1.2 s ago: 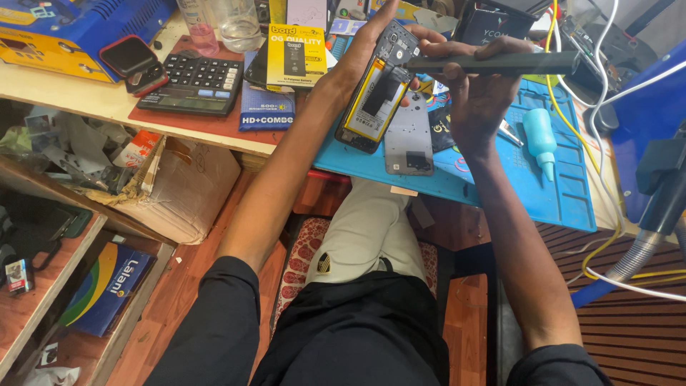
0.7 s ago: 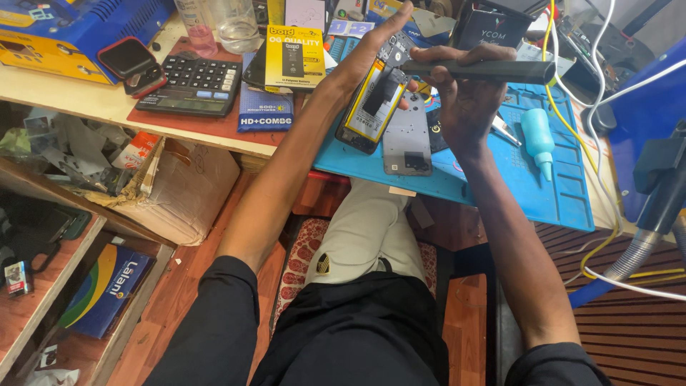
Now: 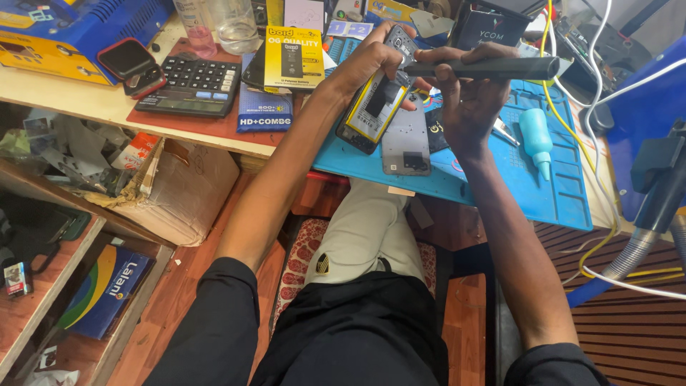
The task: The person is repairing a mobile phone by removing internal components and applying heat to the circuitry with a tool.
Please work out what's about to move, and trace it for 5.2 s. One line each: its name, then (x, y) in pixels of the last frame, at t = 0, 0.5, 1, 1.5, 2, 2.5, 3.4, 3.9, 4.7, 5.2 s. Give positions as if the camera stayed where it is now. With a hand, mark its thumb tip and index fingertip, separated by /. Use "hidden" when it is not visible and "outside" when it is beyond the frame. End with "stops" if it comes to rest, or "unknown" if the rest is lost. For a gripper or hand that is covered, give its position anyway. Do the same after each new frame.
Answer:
dark gray electric screwdriver: (481, 69) (479, 68) (480, 67) (428, 54) (417, 78) (401, 92) (444, 48) (554, 27) (488, 63) (492, 64)
left hand: (392, 70)/(413, 31) (392, 72)/(416, 32) (392, 72)/(418, 33) (398, 67)/(418, 35) (406, 59)/(421, 43) (404, 23)/(422, 8) (381, 3)/(403, 29) (394, 2)/(426, 34) (404, 3)/(423, 42) (405, 3)/(425, 42)
right hand: (442, 64)/(470, 57) (443, 64)/(469, 57) (442, 64)/(470, 56) (411, 76)/(418, 66) (410, 87)/(415, 70) (408, 95)/(416, 78) (427, 113)/(428, 70) (527, 27)/(554, 2) (451, 66)/(483, 55) (455, 67)/(489, 55)

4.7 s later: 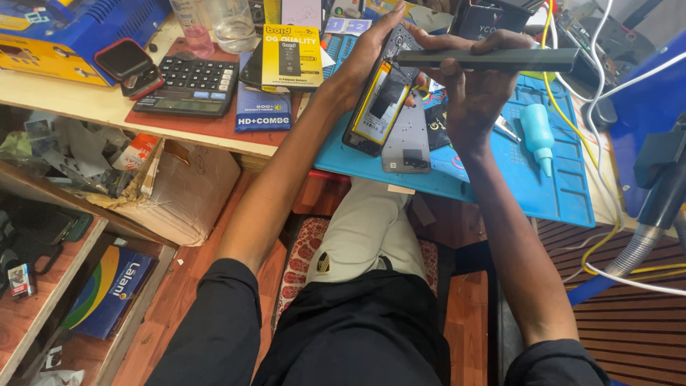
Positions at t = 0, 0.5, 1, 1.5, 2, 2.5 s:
right hand: (447, 63)/(479, 51) (451, 63)/(485, 51) (457, 52)/(491, 43) stops

